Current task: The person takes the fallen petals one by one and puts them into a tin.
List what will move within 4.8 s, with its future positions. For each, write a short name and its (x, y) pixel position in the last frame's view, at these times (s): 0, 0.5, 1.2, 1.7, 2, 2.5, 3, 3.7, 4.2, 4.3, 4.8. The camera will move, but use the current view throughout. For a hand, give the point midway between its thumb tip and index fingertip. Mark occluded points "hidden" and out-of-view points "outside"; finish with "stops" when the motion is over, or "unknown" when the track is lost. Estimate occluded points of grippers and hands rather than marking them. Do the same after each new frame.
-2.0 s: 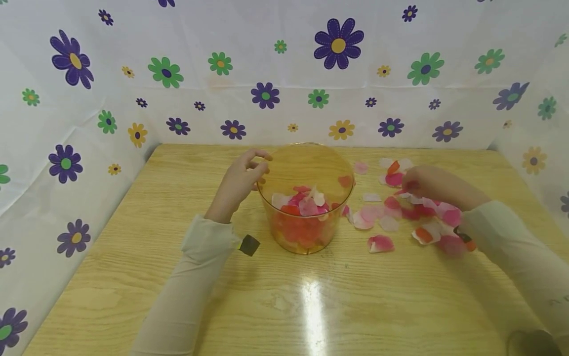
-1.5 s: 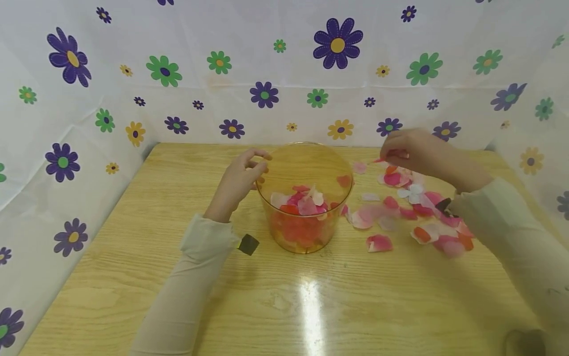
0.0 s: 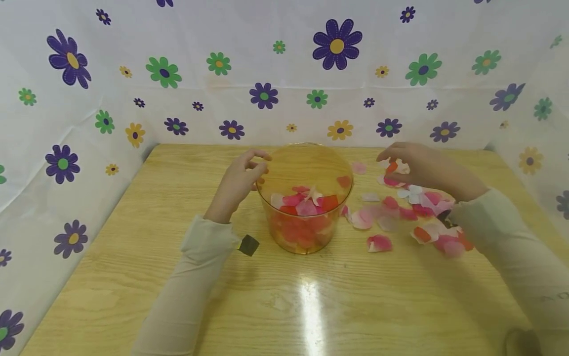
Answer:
magenta, orange and cream petal bunch: (394, 175) (394, 175) (391, 180) (398, 167) (392, 151) (330, 162) (315, 203) stops
right hand: (366, 173) (375, 179) (372, 188) (380, 173) (370, 161) (312, 170) (322, 177) (358, 212) (346, 229) (348, 227) (357, 220)

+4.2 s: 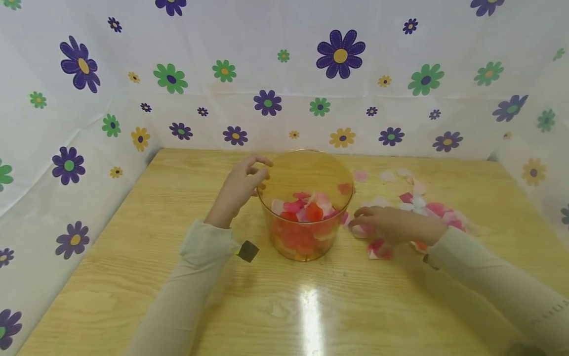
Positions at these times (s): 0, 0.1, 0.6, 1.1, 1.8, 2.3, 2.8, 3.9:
pale pink petal bunch: (363, 227) (364, 228) (373, 225) (379, 213) (321, 189) (320, 208) stops
right hand: (348, 236) (350, 234) (359, 228) (367, 214) (328, 174) (349, 182) (378, 227) (380, 225)

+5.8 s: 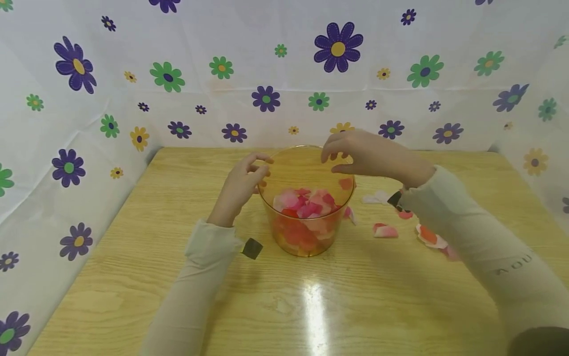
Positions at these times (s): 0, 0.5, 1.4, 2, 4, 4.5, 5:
white and magenta petal bunch: hidden (379, 198) (363, 193) (386, 192) (405, 206) (403, 192) (400, 177)
right hand: (318, 171) (345, 169) (345, 196) (369, 199) (387, 208) unknown

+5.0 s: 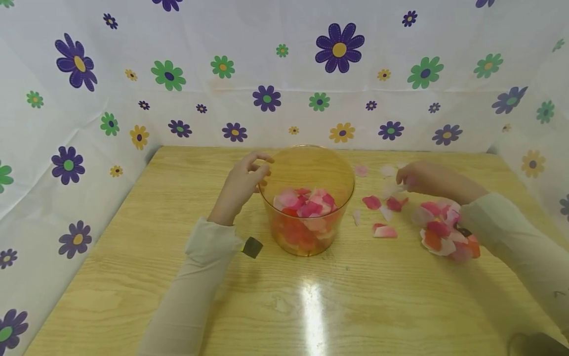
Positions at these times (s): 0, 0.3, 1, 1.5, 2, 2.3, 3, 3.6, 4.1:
white and magenta petal bunch: (400, 178) (399, 169) (318, 217) stops
cream and magenta petal bunch: hidden hidden hidden (416, 175) (416, 175) (413, 175) (408, 173) (389, 185) (389, 199)

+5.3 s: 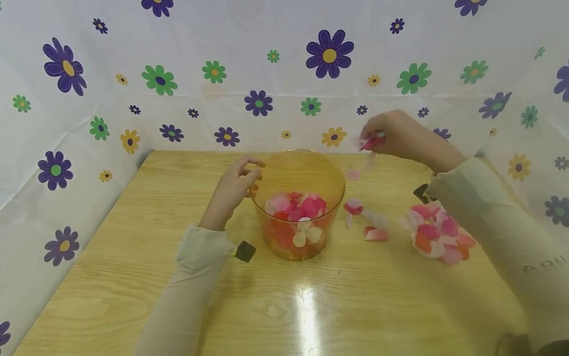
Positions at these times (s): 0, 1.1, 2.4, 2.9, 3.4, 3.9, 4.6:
cream and magenta petal bunch: (372, 144) (304, 200) (304, 200) (304, 200) (304, 200) (304, 200) hidden
red and pink petal bunch: (367, 220) (367, 220) (364, 218) (366, 213) (374, 202) (339, 146) (303, 208)
right hand: (351, 151) (309, 172) (348, 216) (352, 216) (359, 204) (322, 158) (321, 171)

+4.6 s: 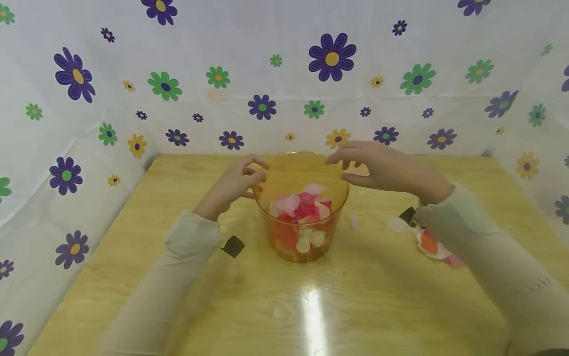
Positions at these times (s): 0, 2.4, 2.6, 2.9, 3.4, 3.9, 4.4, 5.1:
crimson and white petal bunch: hidden (413, 214) (414, 210) (415, 206) (371, 151) (315, 211) stops
left hand: (259, 171) (267, 169) stops
right hand: (324, 174) (395, 221) unknown

